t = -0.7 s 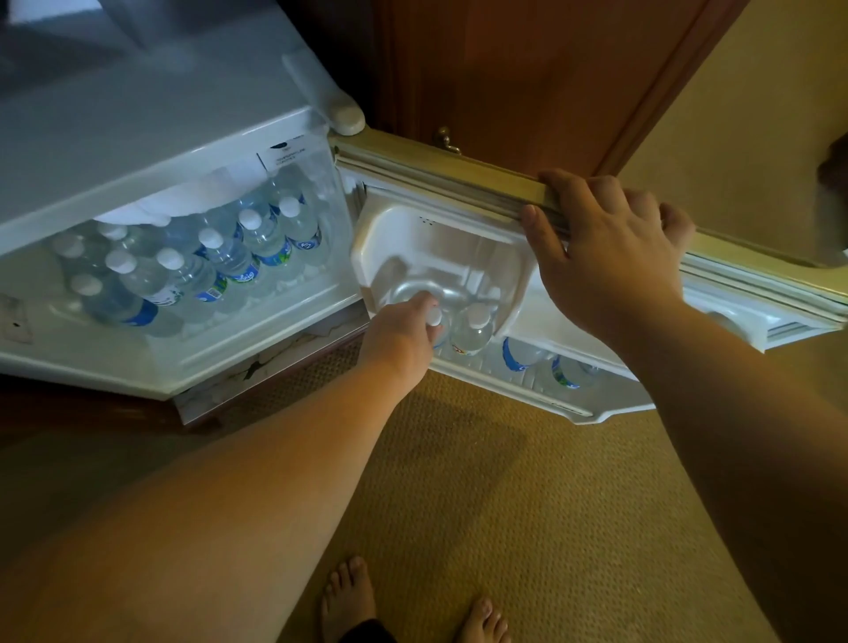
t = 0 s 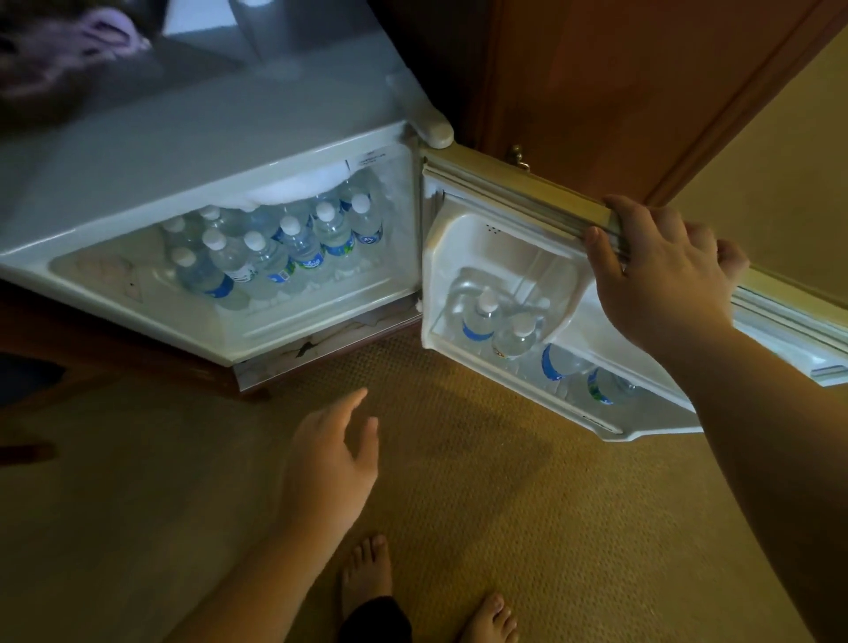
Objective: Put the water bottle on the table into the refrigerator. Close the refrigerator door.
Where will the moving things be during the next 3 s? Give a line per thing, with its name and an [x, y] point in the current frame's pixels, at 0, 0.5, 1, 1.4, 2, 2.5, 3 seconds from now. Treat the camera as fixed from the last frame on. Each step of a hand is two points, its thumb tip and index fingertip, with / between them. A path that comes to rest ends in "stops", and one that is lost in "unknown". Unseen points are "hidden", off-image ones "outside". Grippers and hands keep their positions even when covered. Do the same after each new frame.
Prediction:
mini refrigerator door: [616, 305] [566, 335] [537, 382] [457, 401] [322, 385] [209, 322] [212, 241]
left hand: [379, 422]/[368, 387] [194, 241]/[151, 180] [193, 260]/[125, 179] [194, 259]/[123, 178] [151, 250]/[112, 177] [82, 217]/[70, 190] [112, 235]/[67, 194]
right hand: [596, 224]/[618, 195] [578, 254]/[605, 228] [543, 316]/[563, 261] [455, 368]/[486, 293] [329, 360]/[325, 307] [200, 310]/[224, 231] [171, 242]/[197, 176]

